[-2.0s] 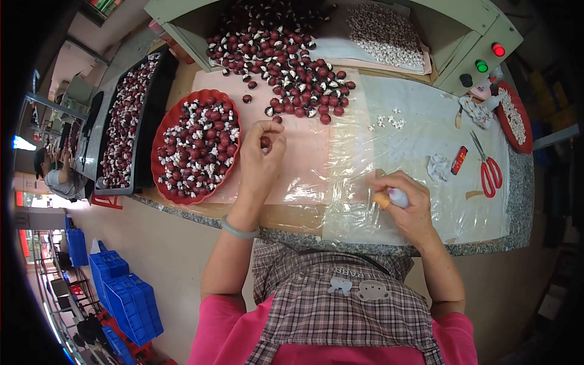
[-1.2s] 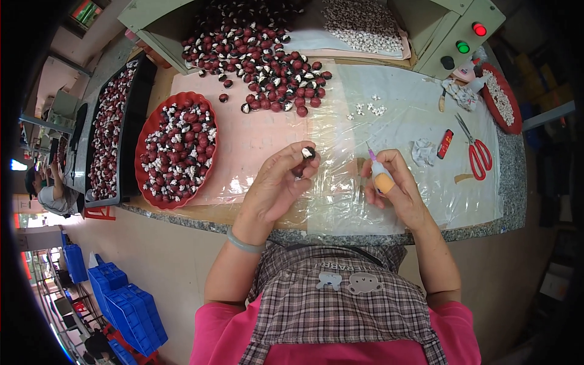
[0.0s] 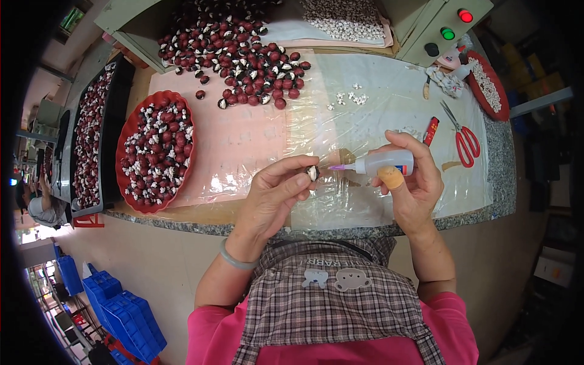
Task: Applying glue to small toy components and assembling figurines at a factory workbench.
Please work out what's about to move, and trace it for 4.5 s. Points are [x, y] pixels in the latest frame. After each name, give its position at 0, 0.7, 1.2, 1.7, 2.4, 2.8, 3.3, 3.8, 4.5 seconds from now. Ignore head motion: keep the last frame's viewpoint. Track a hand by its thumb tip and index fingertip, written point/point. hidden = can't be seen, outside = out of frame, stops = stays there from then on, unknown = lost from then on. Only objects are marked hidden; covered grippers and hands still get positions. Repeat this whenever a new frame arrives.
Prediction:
glue bottle with purple nozzle: [383, 164] [376, 177] [388, 141] [350, 103] [339, 114] [337, 118] [323, 124] [324, 135] [337, 177]
maroon, black and white figurine head: [313, 172] [315, 177] [302, 171] [297, 172] [293, 172] [285, 169] [267, 170] [273, 169] [298, 181]
tiny white figurine body: hidden hidden hidden hidden hidden [307, 138] [309, 139] [305, 144] [303, 180]
left hand: [304, 177]/[311, 159] [307, 181]/[316, 163] [296, 175]/[303, 158] [291, 176]/[298, 161] [287, 176]/[294, 161] [279, 172]/[288, 157] [261, 174]/[268, 155] [269, 173]/[275, 156] [300, 188]/[303, 171]
right hand: [380, 167]/[387, 133] [371, 183]/[382, 145] [382, 152]/[392, 129] [340, 113]/[342, 104] [335, 119]/[333, 110] [329, 126]/[328, 115] [313, 137]/[308, 125] [315, 147]/[311, 134] [313, 185]/[318, 173]

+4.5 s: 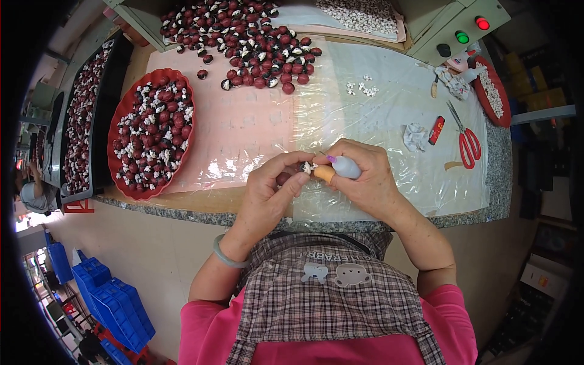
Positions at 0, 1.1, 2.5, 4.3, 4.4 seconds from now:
glue bottle with purple nozzle: [345, 166] [361, 170] [385, 158] [408, 110] [406, 108]
maroon, black and white figurine head: [225, 84] [225, 84] [311, 157] stops
left hand: [306, 175]/[310, 158] [222, 144]/[224, 124] [306, 161]/[314, 143] [305, 164]/[314, 150] [306, 164]/[314, 150]
right hand: [320, 173]/[326, 161] [328, 173]/[328, 152] [374, 164]/[376, 145] [388, 114]/[389, 100] [385, 112]/[387, 99]

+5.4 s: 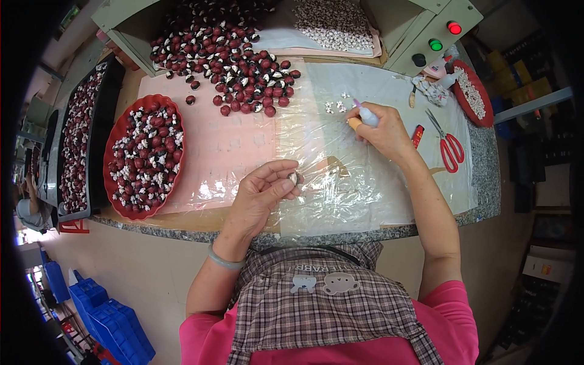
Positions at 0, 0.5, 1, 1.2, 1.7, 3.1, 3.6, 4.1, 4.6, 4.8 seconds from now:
glue bottle with purple nozzle: [367, 116] [354, 168] [347, 182] [344, 186] [340, 185] [363, 171] [366, 177] [360, 181] [376, 172] [396, 139]
maroon, black and white figurine head: [294, 179] [304, 182] [306, 186] [305, 188] [302, 186] hidden hidden hidden hidden hidden
maroon, black and white figurine head: [257, 107] [257, 107] [257, 107] [257, 107] [257, 107] [292, 170] [302, 184] [303, 184] [300, 182] [295, 182]
tiny white figurine body: [348, 121] [319, 176] [311, 185] [309, 187] [307, 184] hidden hidden hidden hidden hidden
left hand: [291, 182]/[297, 167] [303, 187]/[310, 171] [309, 194]/[311, 176] [307, 195]/[310, 175] [306, 195]/[306, 175] [283, 171]/[292, 156] [296, 186]/[304, 172] [298, 186]/[306, 173] [293, 184]/[302, 171] [288, 183]/[297, 170]
right hand: [354, 125]/[352, 121] [327, 177]/[324, 173] [322, 187]/[321, 181] [320, 190]/[318, 184] [314, 189]/[314, 179] [354, 175]/[353, 158] [365, 181]/[372, 147] [352, 188]/[363, 155] [370, 176]/[379, 151] [391, 146]/[399, 129]

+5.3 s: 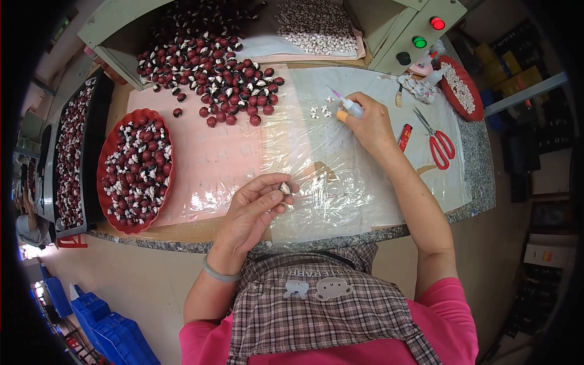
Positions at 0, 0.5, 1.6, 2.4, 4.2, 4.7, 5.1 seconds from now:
glue bottle with purple nozzle: [352, 108] [367, 113] [336, 188] [337, 194] [351, 176] [352, 186] [346, 188]
maroon, black and white figurine head: [286, 188] [288, 191] [298, 193] [298, 200] hidden hidden hidden
maroon, black and white figurine head: [212, 121] [212, 121] [212, 121] [212, 121] [281, 182] [288, 188] [288, 189]
tiny white figurine body: hidden [344, 121] [303, 193] [305, 196] hidden hidden hidden
left hand: [279, 192]/[287, 176] [282, 192]/[292, 179] [301, 202]/[301, 186] [300, 204]/[306, 189] [271, 184]/[281, 167] [282, 191]/[290, 176] [283, 194]/[289, 178]
right hand: [342, 115]/[349, 106] [348, 120]/[347, 120] [313, 194]/[313, 186] [312, 197]/[315, 195] [343, 181]/[343, 165] [351, 189]/[355, 156] [345, 191]/[349, 158]

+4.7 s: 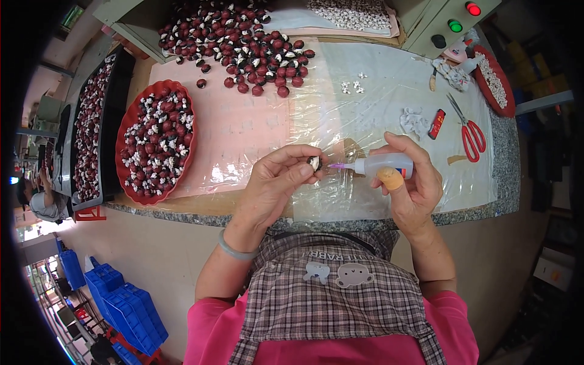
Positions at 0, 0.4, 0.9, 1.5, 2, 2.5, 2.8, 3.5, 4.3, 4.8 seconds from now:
glue bottle with purple nozzle: [383, 166] [377, 168] [372, 171] [393, 110] [372, 95] [381, 113] [370, 151] [356, 177] [378, 164] [385, 156]
maroon, black and white figurine head: [283, 91] [283, 91] [283, 91] [283, 91] [283, 91] [283, 91] [283, 91] [283, 91] [281, 91] [310, 151]
tiny white figurine body: hidden hidden hidden hidden hidden [358, 121] [341, 159] [326, 171] hidden hidden
left hand: [308, 166]/[318, 151] [309, 169]/[316, 153] [312, 169]/[319, 153] [306, 167]/[314, 150] [306, 166]/[315, 150] [307, 164]/[316, 148] [317, 169]/[323, 150] [323, 179]/[326, 160] [284, 98]/[277, 86] [302, 153]/[312, 134]
right hand: [382, 170]/[388, 134] [375, 171]/[382, 136] [367, 174]/[376, 138] [380, 115]/[385, 102] [368, 101]/[368, 88] [362, 122]/[359, 120] [349, 162]/[346, 152] [336, 177]/[338, 170] [354, 170]/[354, 153] [379, 158]/[378, 141]

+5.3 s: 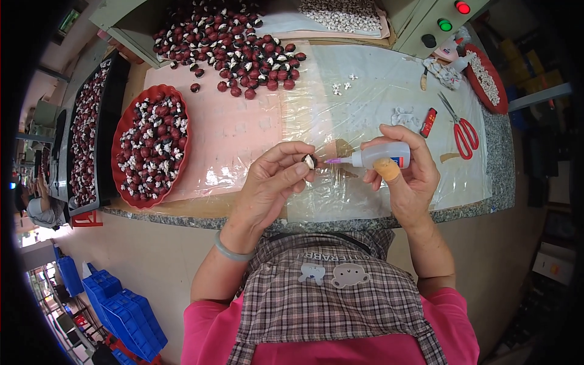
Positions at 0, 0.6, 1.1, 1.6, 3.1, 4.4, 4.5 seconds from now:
glue bottle with purple nozzle: [381, 156] [373, 164] [381, 152] [375, 102] [352, 156] [372, 163] [372, 164]
left hand: [305, 165]/[312, 146] [307, 169]/[315, 152] [303, 163]/[313, 147] [297, 164]/[307, 147] [315, 173]/[320, 155] [237, 99]/[233, 92] [238, 98]/[234, 92]
right hand: [378, 160]/[384, 126] [363, 173]/[374, 138] [374, 158]/[382, 131] [361, 105]/[363, 94] [329, 164]/[329, 160] [345, 167]/[342, 154] [346, 168]/[343, 155]

